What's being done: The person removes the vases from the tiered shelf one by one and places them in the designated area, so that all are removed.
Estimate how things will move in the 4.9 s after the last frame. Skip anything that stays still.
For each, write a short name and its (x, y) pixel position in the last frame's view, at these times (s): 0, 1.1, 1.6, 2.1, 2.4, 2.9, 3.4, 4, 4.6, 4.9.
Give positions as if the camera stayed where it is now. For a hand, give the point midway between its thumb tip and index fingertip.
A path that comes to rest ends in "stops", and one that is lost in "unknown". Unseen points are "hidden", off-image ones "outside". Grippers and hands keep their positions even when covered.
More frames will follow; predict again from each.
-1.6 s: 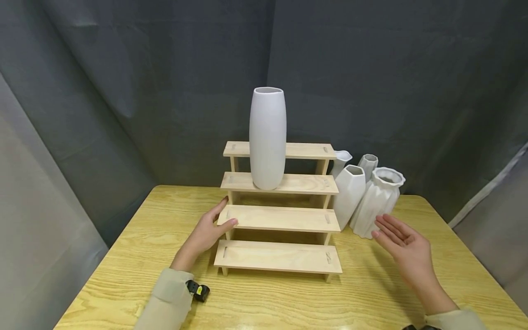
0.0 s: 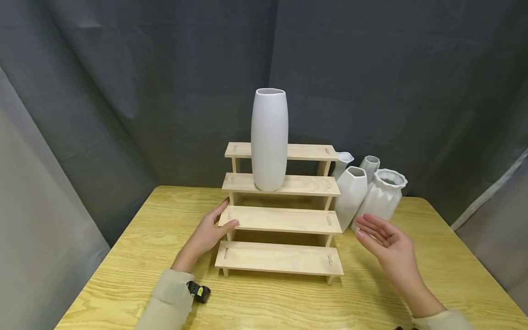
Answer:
right hand: (364, 223) (347, 216) (338, 212) (332, 206) (330, 203) (326, 196) (321, 189) (312, 182) (306, 178) (302, 175)

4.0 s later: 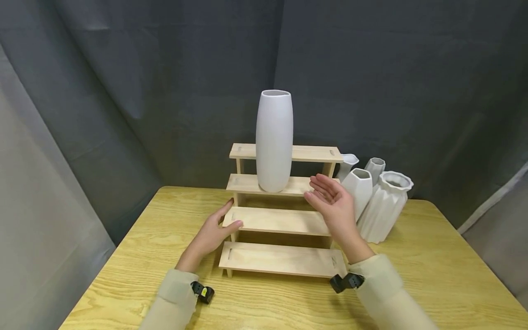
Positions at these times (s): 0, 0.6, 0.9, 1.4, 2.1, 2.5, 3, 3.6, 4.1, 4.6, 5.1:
tall smooth white vase: (274, 141) (274, 141) (274, 141) (274, 141) (275, 141) (275, 141) (275, 140) (277, 142) (282, 146) (289, 149) (300, 153)
right hand: (317, 183) (311, 180) (307, 177) (299, 173) (287, 169) (283, 167) (279, 166) (283, 169) (286, 172) (292, 175) (302, 181)

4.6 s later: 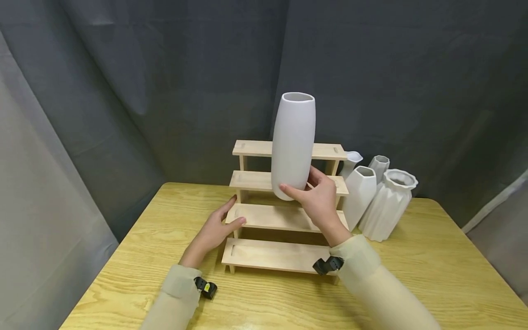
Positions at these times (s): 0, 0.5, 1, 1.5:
tall smooth white vase: (294, 147) (305, 151) (312, 157) (319, 162)
right hand: (296, 173) (306, 179) (311, 186) (320, 192)

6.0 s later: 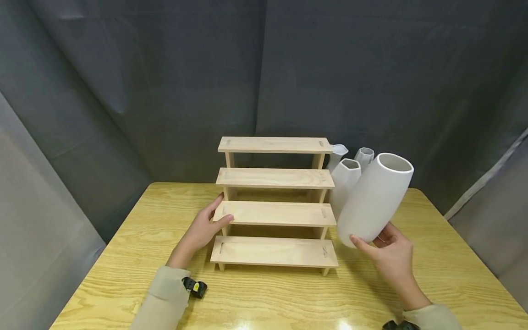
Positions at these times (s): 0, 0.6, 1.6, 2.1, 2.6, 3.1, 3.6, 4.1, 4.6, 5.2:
tall smooth white vase: (375, 200) (369, 203) (359, 208) (356, 212) (355, 214) (353, 215) (355, 217) stops
right hand: (365, 226) (363, 226) (359, 229) (358, 231) stops

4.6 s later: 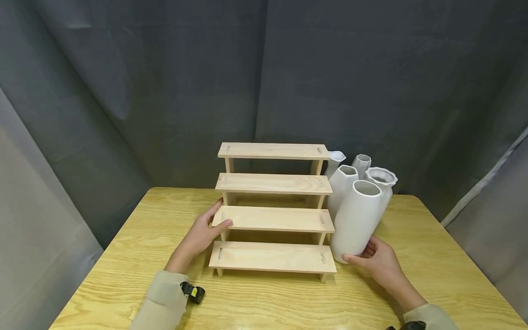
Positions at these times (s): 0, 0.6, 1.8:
right hand: (354, 241) (356, 240) (375, 248)

